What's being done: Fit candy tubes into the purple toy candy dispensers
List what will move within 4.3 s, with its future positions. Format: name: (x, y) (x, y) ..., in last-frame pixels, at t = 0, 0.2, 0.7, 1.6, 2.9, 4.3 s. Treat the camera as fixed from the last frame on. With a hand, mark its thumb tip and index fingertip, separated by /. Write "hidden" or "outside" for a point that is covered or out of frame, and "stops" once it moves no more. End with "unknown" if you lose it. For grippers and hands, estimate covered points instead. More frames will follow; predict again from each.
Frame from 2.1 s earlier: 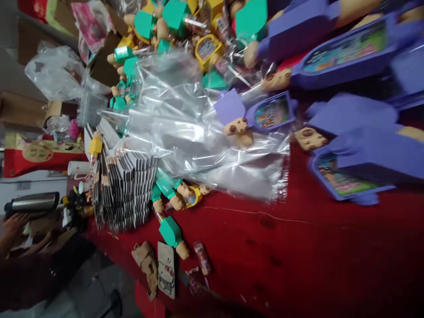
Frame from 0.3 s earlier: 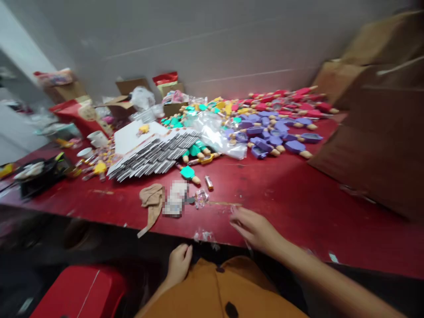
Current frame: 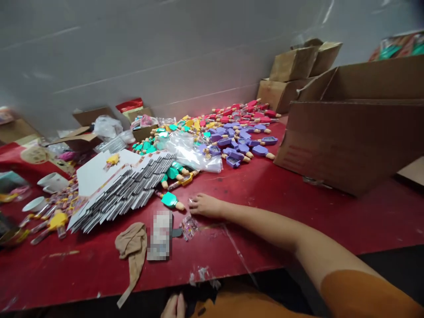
purple toy candy dispenser: (261, 152) (261, 152) (260, 152) (231, 295) (236, 310) (237, 317)
candy tube with yellow cap: (193, 201) (209, 185) (216, 204) (244, 276) (245, 288) (251, 300)
right hand: (194, 212)/(192, 212) (210, 187)/(208, 186) (235, 156)/(240, 160) (240, 281)/(236, 272) (242, 290)/(252, 286) (247, 304)/(262, 306)

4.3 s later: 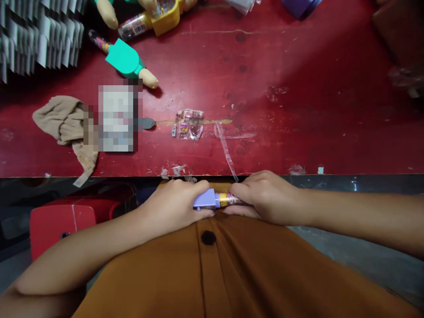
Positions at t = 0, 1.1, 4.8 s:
purple toy candy dispenser: (205, 200) (189, 84) outside
candy tube with yellow cap: (228, 200) (223, 50) hidden
left hand: (209, 213)/(200, 203) (195, 84)/(193, 66) outside

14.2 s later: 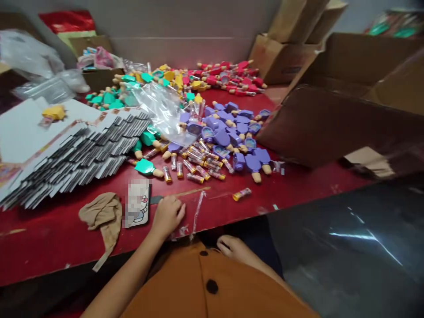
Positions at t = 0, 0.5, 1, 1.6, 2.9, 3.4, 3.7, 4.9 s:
purple toy candy dispenser: (239, 162) (239, 162) (239, 162) (227, 169) (185, 212) (189, 231) (202, 241) (196, 235)
candy tube with yellow cap: (242, 193) (240, 194) (252, 176) (244, 179) (272, 225) (214, 220) (220, 237) (210, 233)
left hand: (182, 204)/(179, 210) (182, 205)/(179, 211) (187, 210)/(185, 216) (185, 218)/(181, 206) (188, 214)/(187, 204) (197, 241)/(193, 231) (210, 255)/(200, 247) (193, 235)/(192, 229)

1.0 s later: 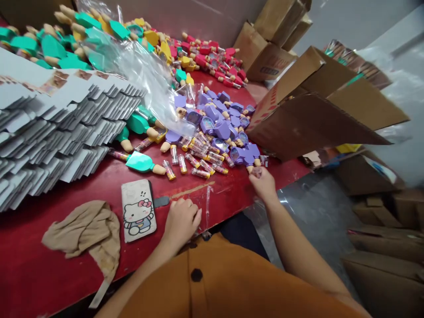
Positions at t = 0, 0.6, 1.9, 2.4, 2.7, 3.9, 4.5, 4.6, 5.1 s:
purple toy candy dispenser: (236, 155) (235, 165) (210, 216) (220, 237) (229, 242) (220, 236) (207, 143) (202, 148) (202, 148)
candy tube with yellow cap: (255, 171) (255, 175) (287, 216) (240, 220) (245, 235) (230, 231) (206, 156) (200, 161) (200, 161)
left hand: (199, 210)/(195, 216) (213, 222)/(207, 211) (221, 219)/(207, 206) (233, 245)/(220, 235) (239, 254)/(225, 248) (214, 236)/(211, 230) (208, 241)/(206, 231) (209, 238)/(210, 237) (188, 252)/(180, 256)
right hand: (249, 175)/(251, 174) (243, 177)/(246, 172) (288, 205)/(278, 207) (243, 227)/(235, 218) (247, 241)/(242, 231) (233, 232)/(237, 239) (209, 166)/(212, 154) (222, 177)/(223, 168) (229, 195)/(227, 191)

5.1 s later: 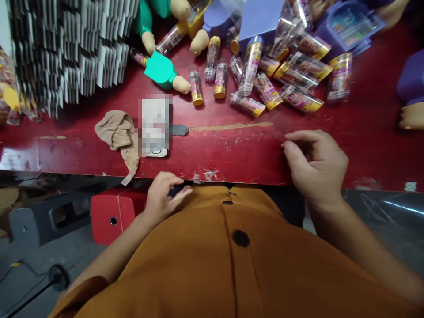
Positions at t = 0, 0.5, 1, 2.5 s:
left hand: (187, 187)/(179, 185) (202, 180)/(191, 193) (202, 186)/(192, 190) (213, 196)/(208, 195)
right hand: (286, 145)/(284, 139) (277, 149)/(271, 145) stops

